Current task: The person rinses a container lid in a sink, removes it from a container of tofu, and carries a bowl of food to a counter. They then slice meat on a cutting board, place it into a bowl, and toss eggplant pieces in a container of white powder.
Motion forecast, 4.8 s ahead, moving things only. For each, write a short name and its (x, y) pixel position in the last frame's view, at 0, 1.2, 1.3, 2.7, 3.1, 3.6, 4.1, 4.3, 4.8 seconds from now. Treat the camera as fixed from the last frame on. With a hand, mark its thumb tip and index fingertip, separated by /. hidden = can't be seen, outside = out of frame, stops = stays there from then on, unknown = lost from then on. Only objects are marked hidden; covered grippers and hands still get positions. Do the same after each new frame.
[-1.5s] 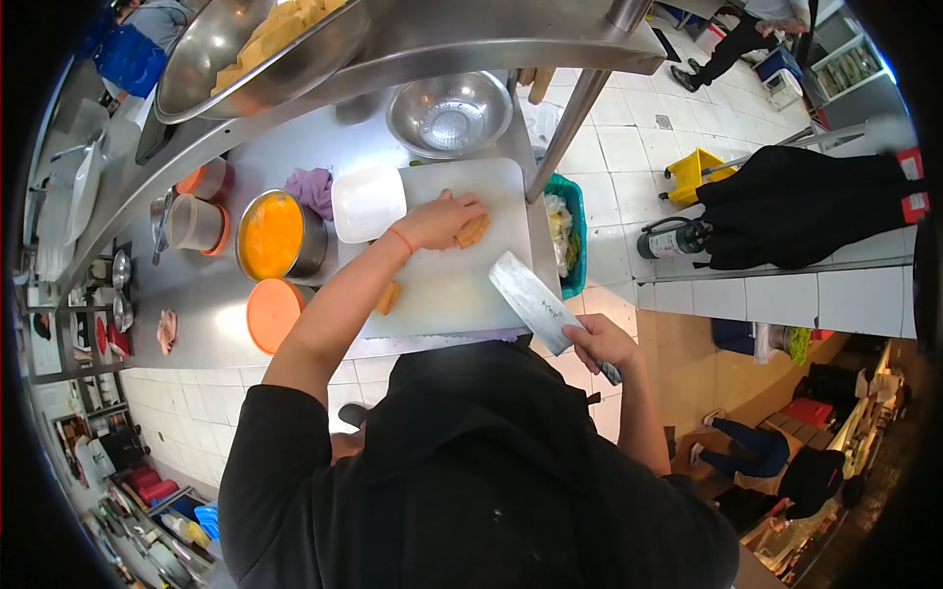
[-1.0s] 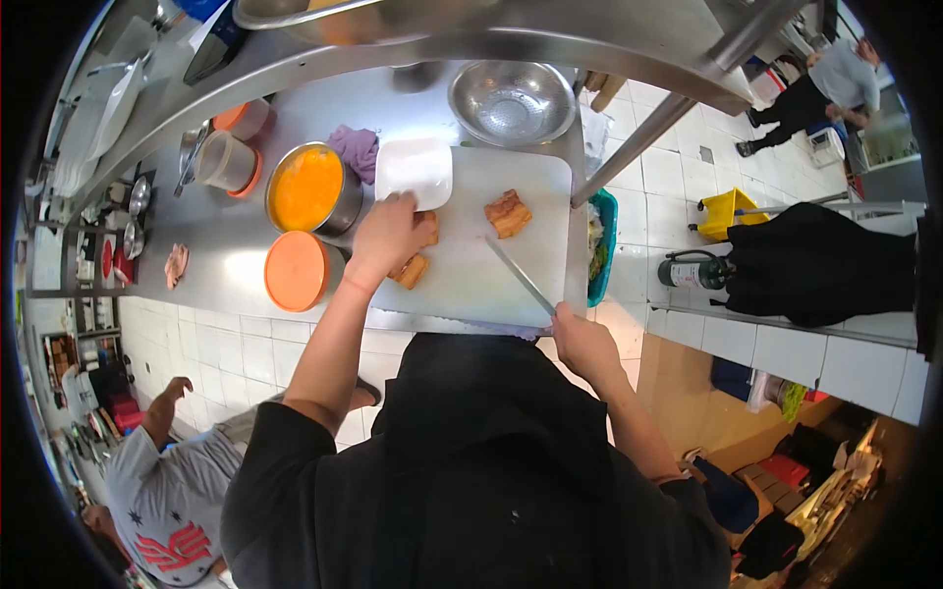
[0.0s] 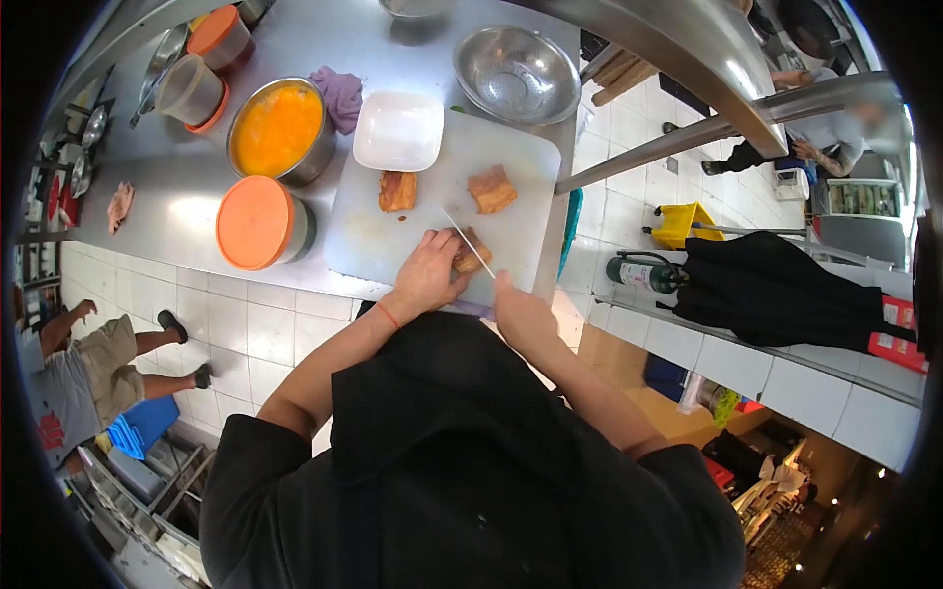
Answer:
steel cleaver: (474, 250) (484, 250) (502, 251) (538, 211) (547, 204) (489, 255) (493, 247) (479, 248) (459, 231)
piece of roast pork belly: (469, 253) (466, 250) (469, 250) (488, 184) stops
piece of roast pork belly: (398, 190) (398, 190) (398, 190) (398, 190) (398, 190) (399, 192) (459, 255) stops
left hand: (465, 275)/(463, 244) (458, 282)/(450, 245) (459, 278)/(452, 236) (473, 198)/(495, 166) (471, 204)/(494, 167) (404, 203)/(381, 189) (461, 275)/(453, 241) stops
right hand: (503, 299)/(507, 288) (521, 309)/(522, 293) (539, 311)/(540, 295) (562, 262)/(563, 248) (564, 258)/(571, 251) (514, 302)/(521, 300) (515, 299)/(523, 293) (509, 305)/(515, 295) (495, 283)/(498, 271)

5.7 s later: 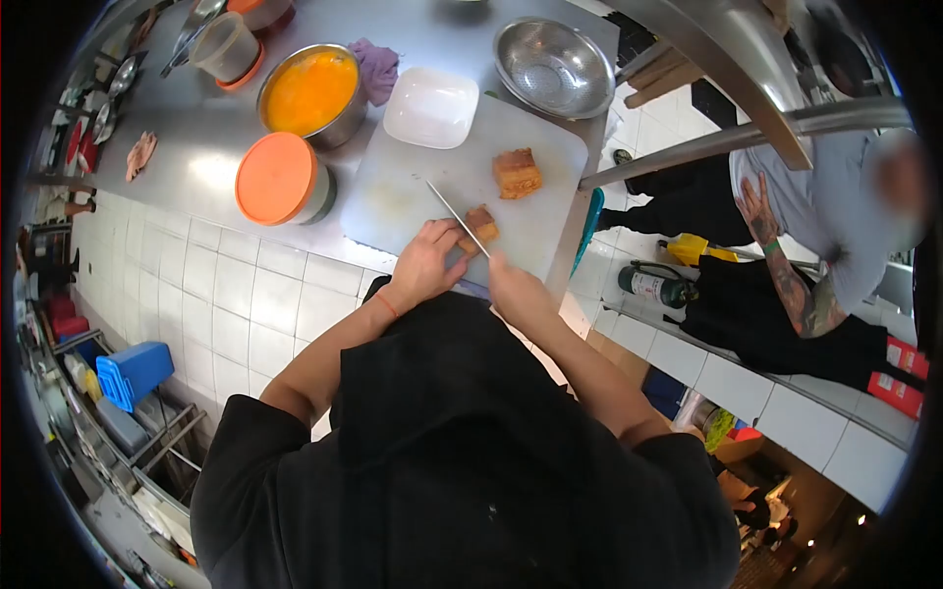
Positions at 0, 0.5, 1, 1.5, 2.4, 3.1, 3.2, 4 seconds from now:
steel cleaver: (463, 224) (557, 282) (528, 281) (552, 277) (489, 239) stops
piece of roast pork belly: (476, 230) (480, 237) (508, 214) (526, 183) (525, 180) (525, 176) (523, 177) (528, 170)
left hand: (466, 260)/(464, 235) (464, 252)/(502, 223) (489, 228)/(529, 210) (510, 169)/(551, 168) (500, 180)/(545, 175) (506, 184)/(547, 166) (499, 181)/(543, 165) (515, 188)/(531, 154)
right hand: (499, 279)/(499, 268) (569, 317)/(568, 310) (541, 306)/(531, 297) (563, 315)/(552, 302) (523, 201)/(553, 178) (510, 200)/(546, 172) (504, 201)/(546, 171) (516, 188)/(541, 152)

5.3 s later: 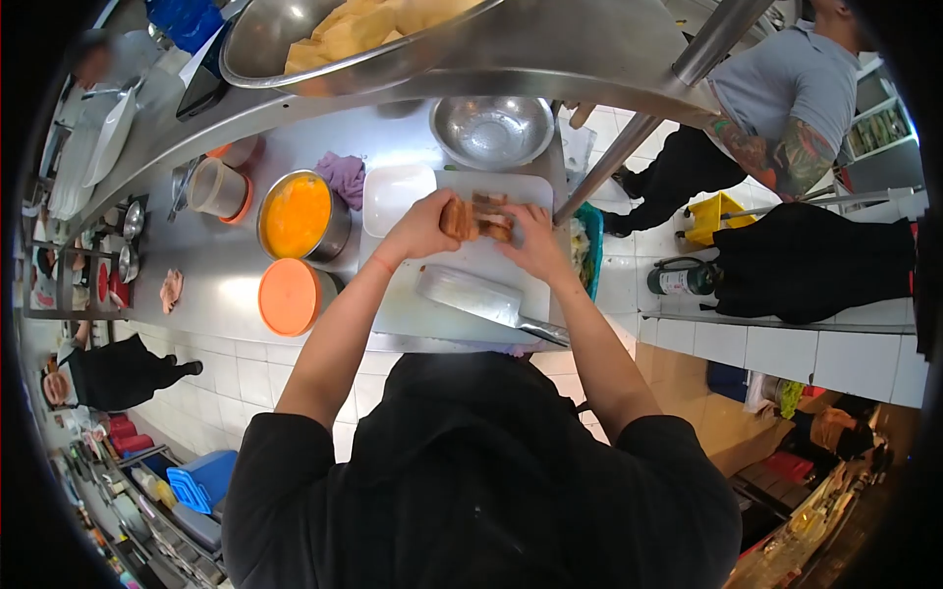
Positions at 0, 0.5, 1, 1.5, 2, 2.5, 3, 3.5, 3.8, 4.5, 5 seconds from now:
piece of roast pork belly: (494, 218) (490, 218) (490, 218) (490, 218) (493, 235) (493, 236) (492, 241) stops
piece of roast pork belly: (458, 219) (408, 273) (389, 277) (392, 280) (377, 278) stops
left hand: (456, 246)/(458, 207) (400, 292)/(403, 255) (393, 307)/(380, 259) (398, 309)/(383, 254) (479, 227)/(485, 211) (474, 233)/(479, 220) (474, 245)/(485, 221) (472, 253)/(472, 235) (457, 264)/(455, 249) (447, 268)/(439, 245) (475, 246)/(476, 212)
right hand: (503, 247)/(506, 209) (504, 245)/(502, 221) (502, 249)/(504, 228) (503, 253)/(503, 241) (515, 246)/(520, 229) (508, 240)/(507, 228) (511, 242)/(508, 227) (515, 240)/(513, 229) (513, 244)/(503, 236) (500, 218)/(498, 211) (516, 218)/(510, 209)

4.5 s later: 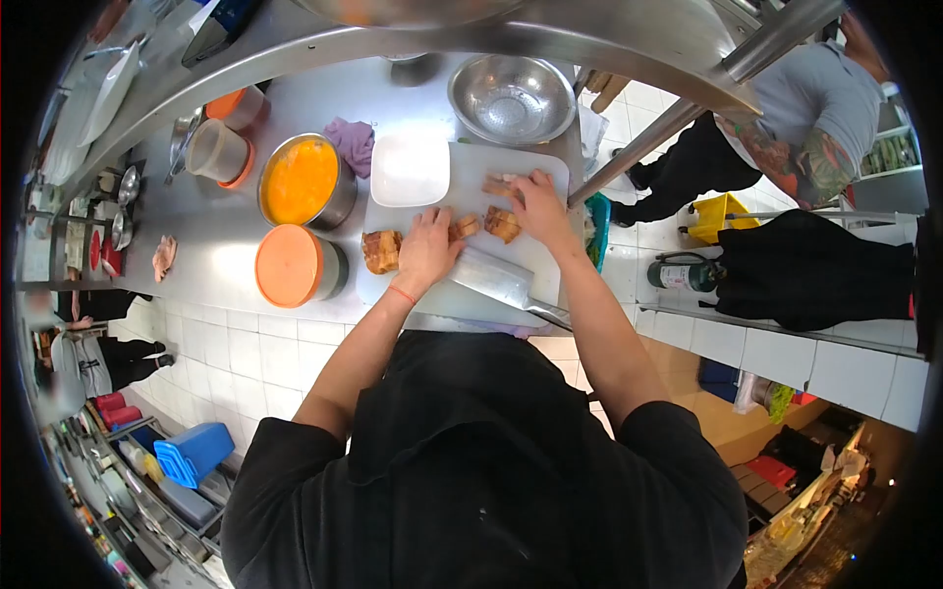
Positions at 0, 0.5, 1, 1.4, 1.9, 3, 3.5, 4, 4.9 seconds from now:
piece of roast pork belly: (502, 224) (502, 224) (504, 220) (510, 227) (506, 223) (519, 216) (519, 216) (519, 216) (522, 226)
piece of roast pork belly: (382, 250) (382, 250) (382, 250) (382, 250) (382, 250) (394, 251) (397, 249) (459, 227) (509, 222)
left hand: (457, 243)/(450, 219) (489, 222)/(492, 186) (462, 236)/(465, 218) (497, 231)/(509, 220) (494, 231)/(501, 203) (393, 273)/(403, 233) (399, 271)/(401, 222) (452, 246)/(472, 201) (495, 239)/(530, 208)
right hand: (515, 195)/(513, 187) (532, 197)/(526, 186) (523, 204)/(526, 196) (526, 221)/(525, 208) (523, 210)/(524, 199) (477, 240)/(485, 210) (418, 272)/(419, 263) (463, 256)/(472, 245) (502, 250)/(523, 202)

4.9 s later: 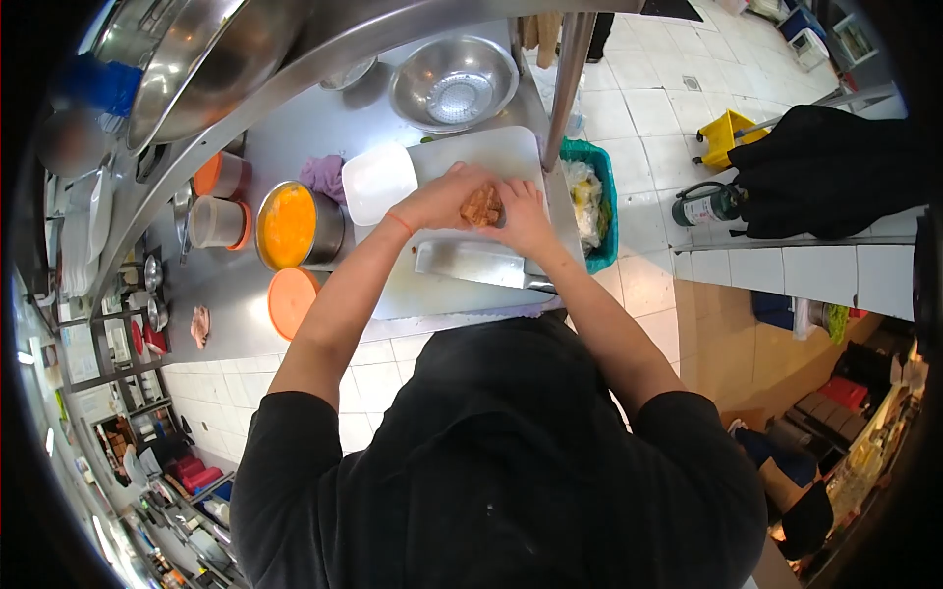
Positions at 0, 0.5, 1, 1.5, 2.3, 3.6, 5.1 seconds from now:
piece of roast pork belly: (483, 208) (521, 205) (520, 195) (357, 181) (346, 180) (212, 417) (157, 456)
piece of roast pork belly: (479, 206) (521, 206) (529, 195) (376, 178) (364, 178) (234, 391) (164, 453)
white square bowl: (380, 183) (380, 183) (380, 183) (380, 183) (380, 183) (246, 375) (162, 455)
left hand: (470, 227)/(495, 186) (512, 222)/(522, 189) (526, 219)/(525, 175) (394, 189)/(359, 174) (365, 189)/(331, 191) (249, 401)/(260, 394) (170, 463)/(170, 459)
right hand: (485, 234)/(491, 182) (527, 226)/(527, 182) (536, 216)/(532, 174) (394, 178)/(375, 170) (392, 176)/(360, 152) (235, 410)/(218, 387) (161, 428)/(162, 422)

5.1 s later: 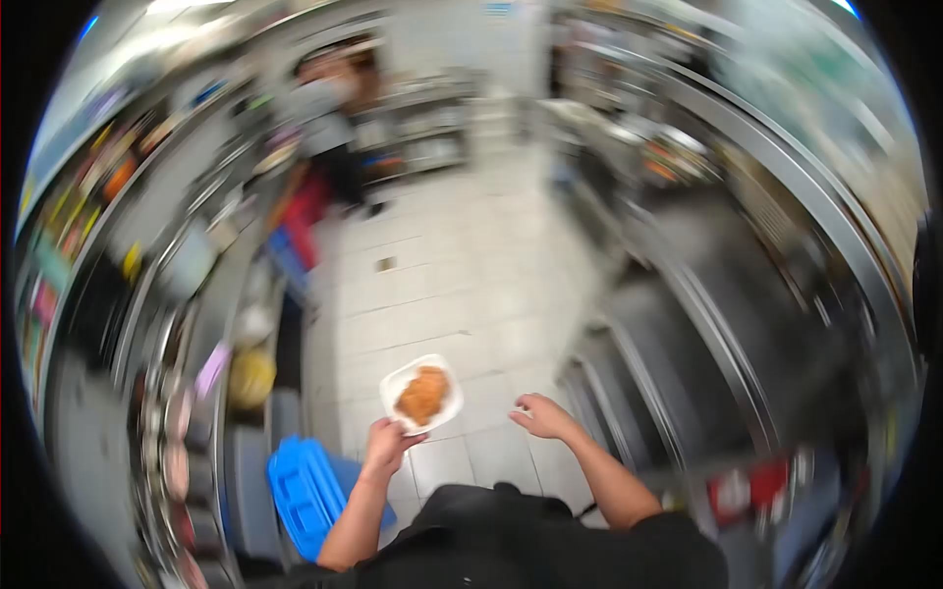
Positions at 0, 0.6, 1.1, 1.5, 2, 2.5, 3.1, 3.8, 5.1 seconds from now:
piece of roast pork belly: (423, 395) (288, 256) (273, 197) (268, 190) hidden hidden hidden hidden hidden
piece of roast pork belly: (423, 395) (288, 256) (273, 197) (268, 190) hidden hidden hidden hidden hidden
white square bowl: (421, 395) (290, 259) (273, 198) (268, 192) hidden hidden hidden hidden hidden
small steel bowl: (774, 511) (774, 511) (774, 511) (774, 511) (774, 511) (774, 511) (774, 511) (774, 511) (760, 588)
left hand: (403, 426)/(411, 418) (282, 267)/(287, 271) (274, 204)/(273, 205) (267, 192)/(268, 197) (356, 178)/(359, 180) (353, 276)/(341, 286) (363, 394)/(389, 425) outside/(739, 580) outside/(767, 583)
right hand: (510, 414)/(517, 404) (480, 350)/(491, 357) (431, 245)/(441, 247) (387, 181)/(392, 182) (362, 263)/(363, 272) (339, 242)/(346, 251) (270, 356)/(273, 348) outside outside

